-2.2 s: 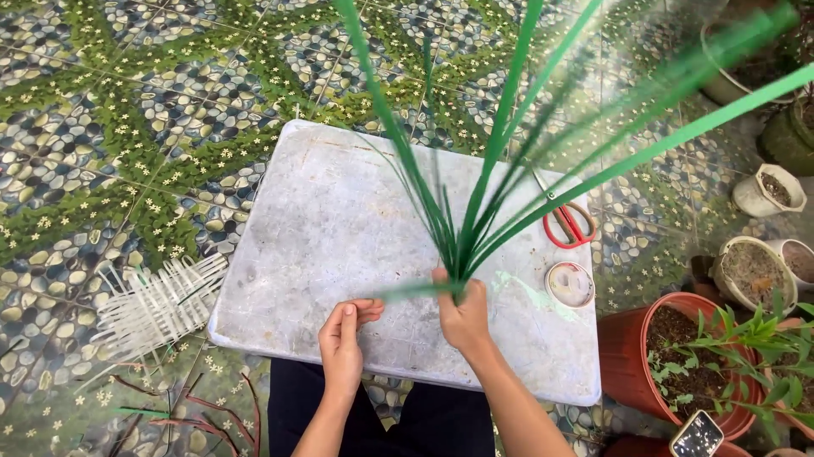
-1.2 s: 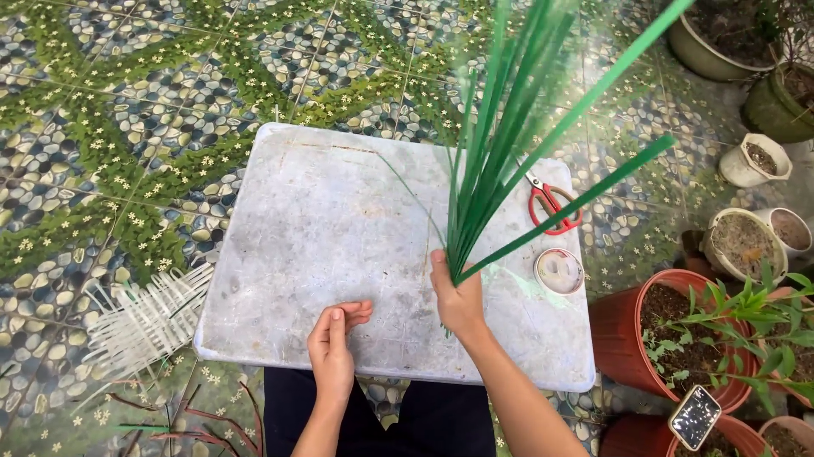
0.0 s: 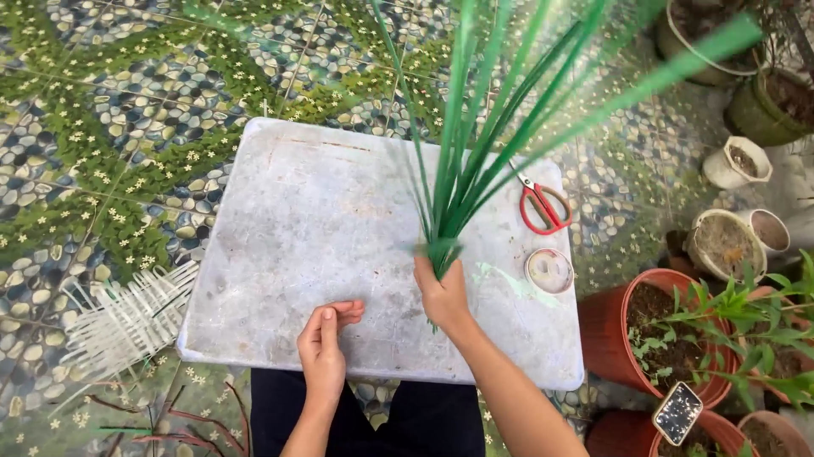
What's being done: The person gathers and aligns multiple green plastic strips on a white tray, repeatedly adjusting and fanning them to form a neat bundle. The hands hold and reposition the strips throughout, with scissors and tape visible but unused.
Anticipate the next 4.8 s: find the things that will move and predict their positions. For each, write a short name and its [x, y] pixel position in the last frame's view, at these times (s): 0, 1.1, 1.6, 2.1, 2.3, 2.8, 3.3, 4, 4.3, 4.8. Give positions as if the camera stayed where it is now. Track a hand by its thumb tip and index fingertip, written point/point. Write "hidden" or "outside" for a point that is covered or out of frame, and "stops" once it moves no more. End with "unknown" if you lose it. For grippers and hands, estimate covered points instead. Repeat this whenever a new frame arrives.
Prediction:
bundle of green plastic strips: [458, 190] [404, 222] [418, 224] [421, 225] [422, 225] [419, 226] [419, 227] [420, 226] [420, 227] [496, 207]
right hand: [416, 249]/[433, 283] [393, 257]/[391, 267] [410, 262]/[395, 258] [411, 261]/[397, 258] [412, 261]/[397, 258] [410, 261]/[397, 257] [412, 261]/[397, 257] [412, 259]/[395, 264] [409, 262]/[395, 261] [438, 267]/[442, 261]

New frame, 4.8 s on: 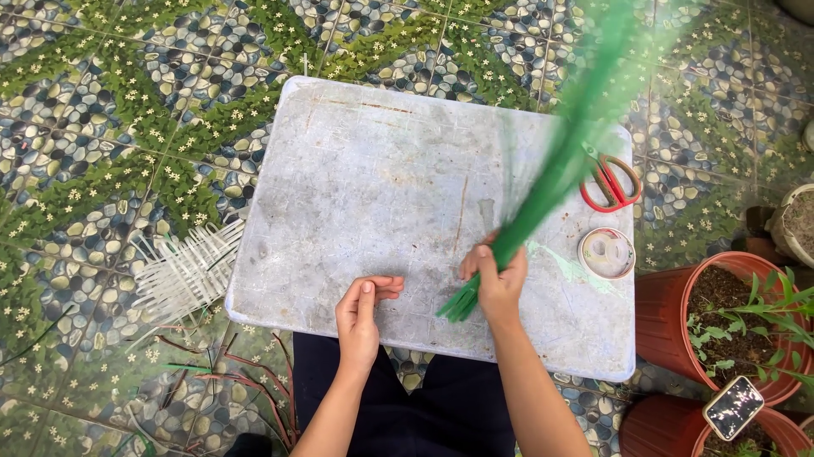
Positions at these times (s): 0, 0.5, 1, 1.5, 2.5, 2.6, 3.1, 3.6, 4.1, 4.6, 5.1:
bundle of green plastic strips: [553, 182] [508, 179] [680, 258] [474, 186] [666, 279] [665, 278] [636, 201] [615, 192] [638, 189] [649, 190] [546, 209]
left hand: [366, 281]/[392, 285] [368, 279]/[392, 281] [373, 283]/[395, 283] [373, 283]/[397, 285] [374, 286]/[398, 287] [374, 285]/[398, 286] [374, 285]/[398, 286] [374, 286]/[398, 287] [375, 286]/[399, 287] [374, 285]/[397, 288] [392, 319]/[427, 297]
right hand: [481, 246]/[486, 239] [477, 254]/[473, 245] [630, 246]/[594, 260] [464, 263]/[457, 272] [589, 261]/[586, 254] [583, 261]/[579, 251] [533, 254]/[521, 239] [522, 251]/[507, 250] [527, 251]/[522, 283] [542, 251]/[527, 278] [455, 274]/[445, 312]

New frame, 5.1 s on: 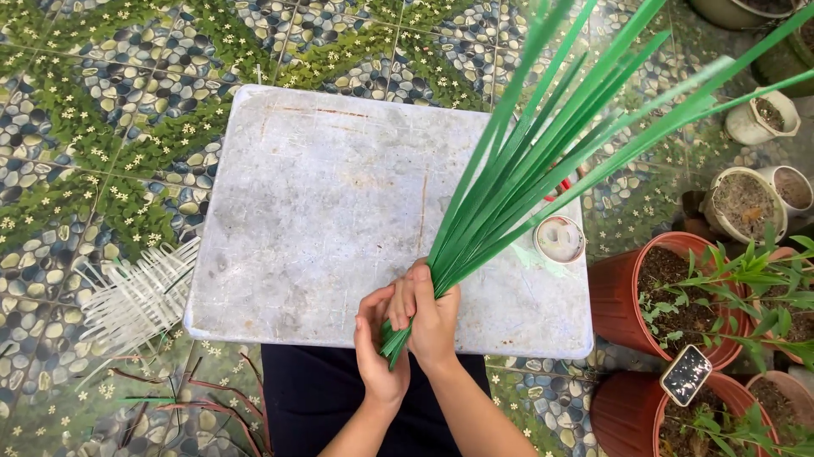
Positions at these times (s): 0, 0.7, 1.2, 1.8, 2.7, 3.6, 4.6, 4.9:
bundle of green plastic strips: [496, 197] [426, 182] [384, 145] [403, 148] stops
left hand: [359, 317]/[393, 293] [377, 254]/[371, 224] [392, 145]/[403, 159] [413, 157]/[420, 164] [416, 163]/[420, 160] [411, 161]/[418, 156] [411, 156]/[410, 175] [414, 159]/[414, 181]
right hand: [416, 265]/[410, 303] [401, 245]/[396, 255] [399, 200]/[395, 211] [413, 169]/[411, 155] [419, 166]/[404, 156] [420, 162]/[409, 157] [421, 166]/[405, 159] [419, 167]/[399, 173]

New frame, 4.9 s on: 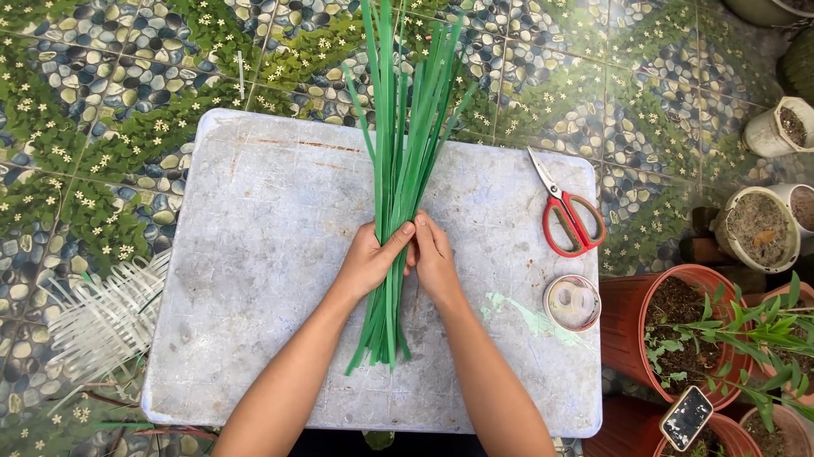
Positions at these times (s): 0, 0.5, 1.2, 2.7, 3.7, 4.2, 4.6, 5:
left hand: [417, 222]/[416, 248] [418, 224]/[410, 261] [420, 229]/[410, 254] [409, 226]/[416, 233] [405, 228]/[411, 219] [403, 223]/[406, 211] stops
right hand: [422, 220]/[399, 223] [422, 221]/[397, 222] [425, 216]/[404, 235] [429, 214]/[420, 201] [421, 219]/[417, 209] [416, 216]/[429, 185] stops

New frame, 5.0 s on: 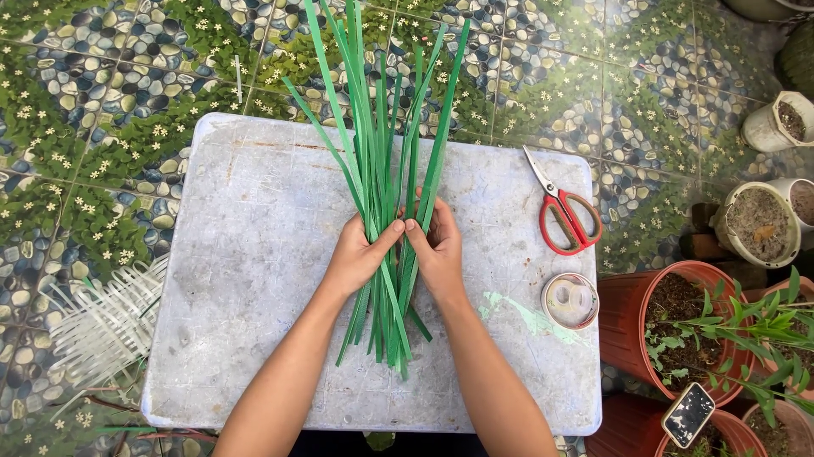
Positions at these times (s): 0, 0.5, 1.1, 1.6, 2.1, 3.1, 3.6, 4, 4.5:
bundle of green plastic strips: [387, 203] [390, 203] [390, 203] [390, 203] [392, 202] [399, 203] stops
left hand: [401, 221]/[399, 216] [410, 229]/[405, 220] [411, 231]/[408, 224] [413, 235]/[409, 224] [420, 242]/[412, 227] [422, 245]/[423, 220] [412, 233]/[418, 225] [411, 243]/[415, 226] [424, 253]/[423, 228]
right hand: [408, 219]/[420, 187] [413, 220]/[420, 191] [416, 218]/[422, 190] [415, 219]/[422, 191] [417, 214]/[422, 185] [418, 214]/[406, 202] [419, 215]/[410, 211] [421, 216]/[412, 218] [431, 223]/[413, 191]

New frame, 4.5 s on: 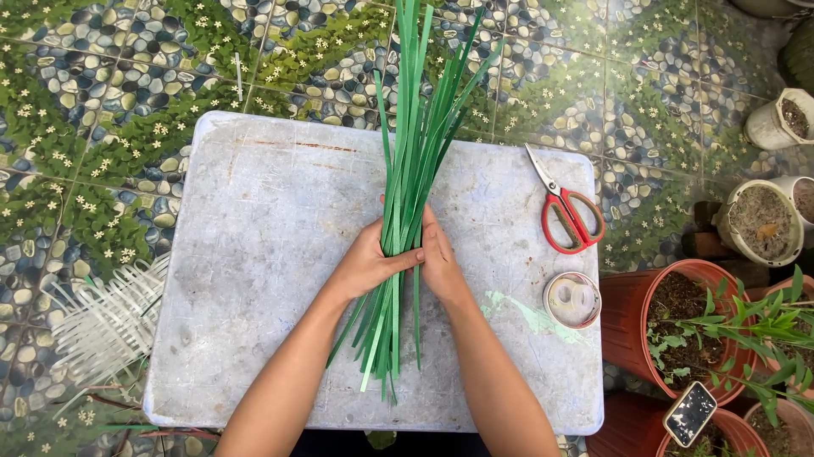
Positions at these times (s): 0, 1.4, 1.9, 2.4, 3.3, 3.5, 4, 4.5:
bundle of green plastic strips: [404, 203] [482, 205] [501, 292] [559, 328] [491, 257] [479, 246] [463, 241] [465, 234]
left hand: [425, 252]/[424, 227] [449, 306]/[447, 307] [451, 387]/[459, 377] [464, 380]/[449, 386] [436, 328]/[434, 344] [432, 326]/[429, 343] [433, 319]/[429, 326] [433, 329]/[428, 326]
right hand: [432, 223]/[414, 191] [447, 226]/[442, 223] [420, 343]/[426, 362] [447, 405]/outside [401, 364]/[427, 430] [398, 340]/[422, 401] [387, 320]/[412, 370] [393, 309]/[411, 340]

